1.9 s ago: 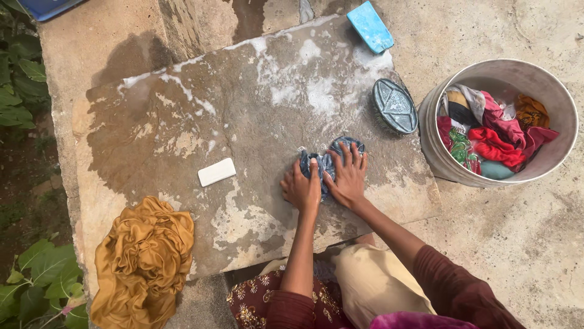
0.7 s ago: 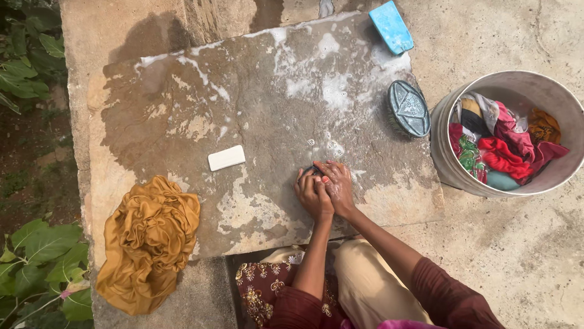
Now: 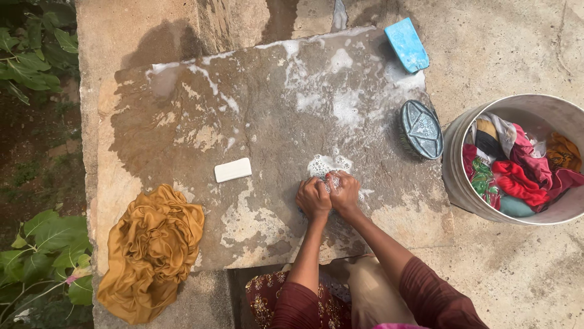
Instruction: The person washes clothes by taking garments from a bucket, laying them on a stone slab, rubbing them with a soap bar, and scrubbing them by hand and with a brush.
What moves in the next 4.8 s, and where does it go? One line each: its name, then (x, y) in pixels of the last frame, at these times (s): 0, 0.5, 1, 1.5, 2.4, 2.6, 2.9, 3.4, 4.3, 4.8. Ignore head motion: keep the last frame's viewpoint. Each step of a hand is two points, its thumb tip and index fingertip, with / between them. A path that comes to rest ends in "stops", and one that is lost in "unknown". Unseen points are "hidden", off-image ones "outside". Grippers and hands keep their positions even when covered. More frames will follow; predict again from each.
small blue denim garment: (327, 182) (289, 180) (269, 184) (182, 215) (178, 243) stops
red underwear: (518, 184) (518, 184) (518, 184) (518, 184) (518, 184) (518, 184) (473, 179) (479, 185) (473, 164) (455, 168)
left hand: (319, 180)/(320, 185) (257, 178)/(272, 168) (252, 183)/(261, 163) (172, 237)/(174, 219) (238, 172)/(232, 165) (348, 178)/(349, 175) (458, 225)/(469, 208) (449, 234)/(451, 209) (441, 156)/(441, 157) (425, 160)/(422, 145)
right hand: (328, 177)/(330, 174) (324, 232)/(326, 199) (302, 143)/(295, 120) (338, 146)/(338, 139) (371, 167)/(371, 164) (430, 165)/(431, 163) (462, 193)/(475, 183) (470, 193)/(487, 194) (464, 158)/(457, 162) (452, 161)/(461, 160)

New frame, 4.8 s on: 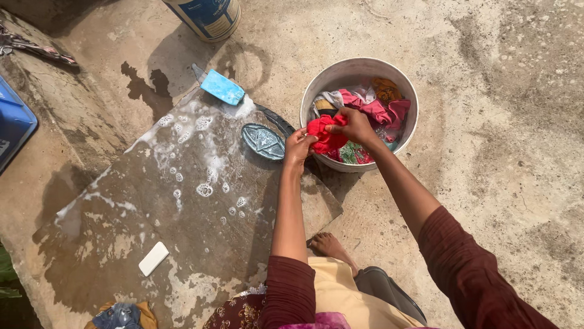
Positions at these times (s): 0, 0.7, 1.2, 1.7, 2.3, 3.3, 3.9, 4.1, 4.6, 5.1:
red underwear: (326, 133) (247, 175) (237, 208) (243, 209) (232, 205) (220, 199) (221, 209) (225, 211) (238, 206) (251, 227)
left hand: (314, 137)/(309, 127) (216, 182)/(227, 173) (203, 211)/(214, 199) (195, 222)/(219, 207) (230, 233)/(225, 220) (210, 228)/(200, 202) (199, 232)/(186, 215) (199, 234)/(188, 218) (249, 208)/(209, 204) (223, 233)/(214, 213)
right hand: (327, 128)/(338, 121) (267, 135)/(265, 129) (257, 178)/(252, 182) (257, 149)/(245, 171) (267, 190)/(254, 186) (243, 166)/(252, 165) (262, 186)/(235, 170) (258, 174)/(237, 174) (253, 192)/(237, 185) (281, 193)/(272, 199)

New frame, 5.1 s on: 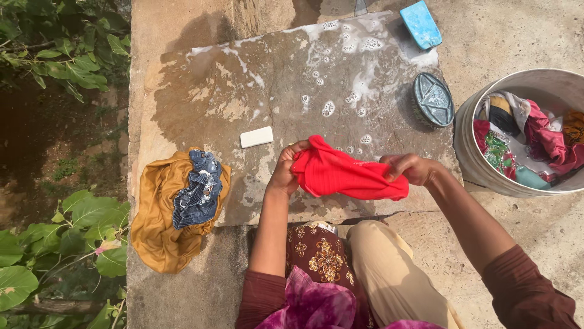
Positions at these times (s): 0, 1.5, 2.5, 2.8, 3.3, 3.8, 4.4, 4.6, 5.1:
red underwear: (345, 174) (338, 147) (317, 142) (334, 143) (329, 141) (332, 137) (332, 143) (335, 138) (336, 140)
white soap bar: (256, 137) (256, 137) (256, 137) (256, 137) (256, 137) (246, 137) (319, 112) (310, 149) (311, 154)
left hand: (308, 163)/(313, 139) (294, 156)/(298, 151) (308, 178)/(292, 170) (316, 184)/(315, 176) (322, 183)/(328, 172) (336, 173)/(327, 169) (336, 202)/(333, 181) stops
right hand: (390, 161)/(371, 162) (392, 142)/(379, 140) (345, 150)/(343, 141) (377, 143)/(369, 138) (346, 111)/(348, 102) (263, 148)/(249, 129) (323, 141)/(315, 126) (319, 169)/(304, 157) (322, 172)/(307, 164)

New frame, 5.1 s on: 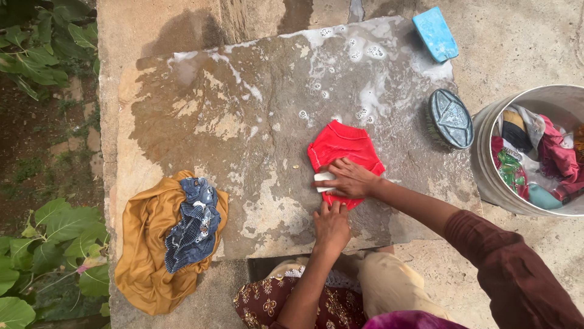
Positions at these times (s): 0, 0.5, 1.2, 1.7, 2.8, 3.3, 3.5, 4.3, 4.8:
red underwear: (345, 159) (345, 159) (329, 165) (323, 167) (338, 165) (336, 175) (330, 169) (338, 173) (346, 189)
white soap bar: (325, 181) (358, 157) (369, 159) (369, 159) (325, 159) (322, 129) (312, 198) (322, 200) (332, 193)
left hand: (345, 221)/(342, 206) (345, 220)/(344, 205) (347, 202)/(340, 201) (348, 198)/(342, 197) (344, 222)/(343, 204) (352, 233)/(351, 211) (353, 242)/(353, 218) (355, 242)/(346, 229) (355, 240)/(344, 234)
right hand: (330, 194)/(314, 184) (355, 169)/(349, 151) (460, 156)/(452, 155) (461, 152)/(459, 154) (327, 174)/(314, 159) (315, 145)/(310, 130) (319, 210)/(304, 208) (333, 209)/(312, 204) (342, 204)/(323, 202)

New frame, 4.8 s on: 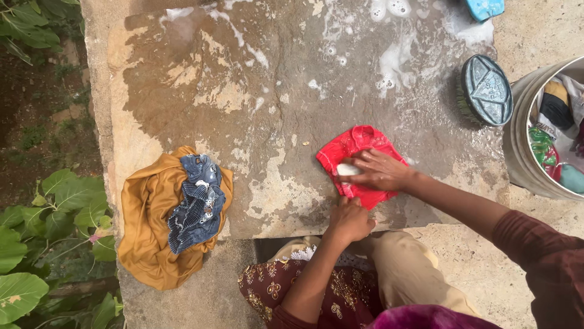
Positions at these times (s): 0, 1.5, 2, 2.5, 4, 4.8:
red underwear: (361, 164) (382, 141) (382, 149) (373, 158) (376, 170) (381, 170)
white soap bar: (349, 170) (398, 158) (368, 180) (393, 151) (443, 127) (443, 127)
left hand: (372, 218)/(360, 211) (384, 195)/(383, 193) (382, 206)/(380, 204) (370, 206)/(370, 206) (364, 182)/(348, 172) (351, 176)/(339, 157)
right hand: (358, 180)/(338, 179) (377, 175)/(362, 165) (376, 194)/(355, 187) (384, 168)/(373, 152) (410, 135)/(411, 110) (360, 161)/(359, 126)

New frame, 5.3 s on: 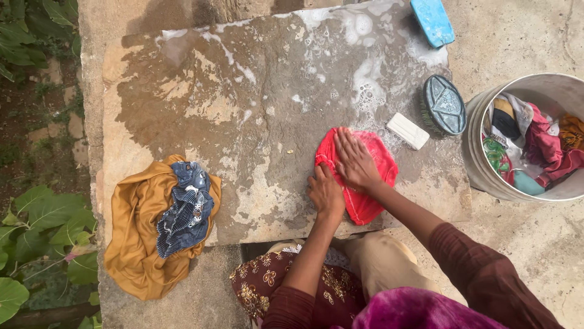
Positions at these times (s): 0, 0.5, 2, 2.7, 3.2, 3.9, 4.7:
red underwear: (358, 175) (356, 173) (311, 162) (335, 172) (325, 159) (333, 174) (318, 155)
left hand: (338, 184)/(321, 163) (332, 182)/(319, 162) (296, 146)/(308, 146) (315, 146)/(330, 143) (312, 166)/(294, 151) (314, 147)/(326, 159) (311, 148)/(318, 147)
right hand: (336, 162)/(337, 135) (355, 166)/(355, 139) (304, 168)/(314, 162) (320, 127)/(325, 137) (363, 124)/(370, 120) (320, 136)/(327, 150) (318, 152)/(314, 140)

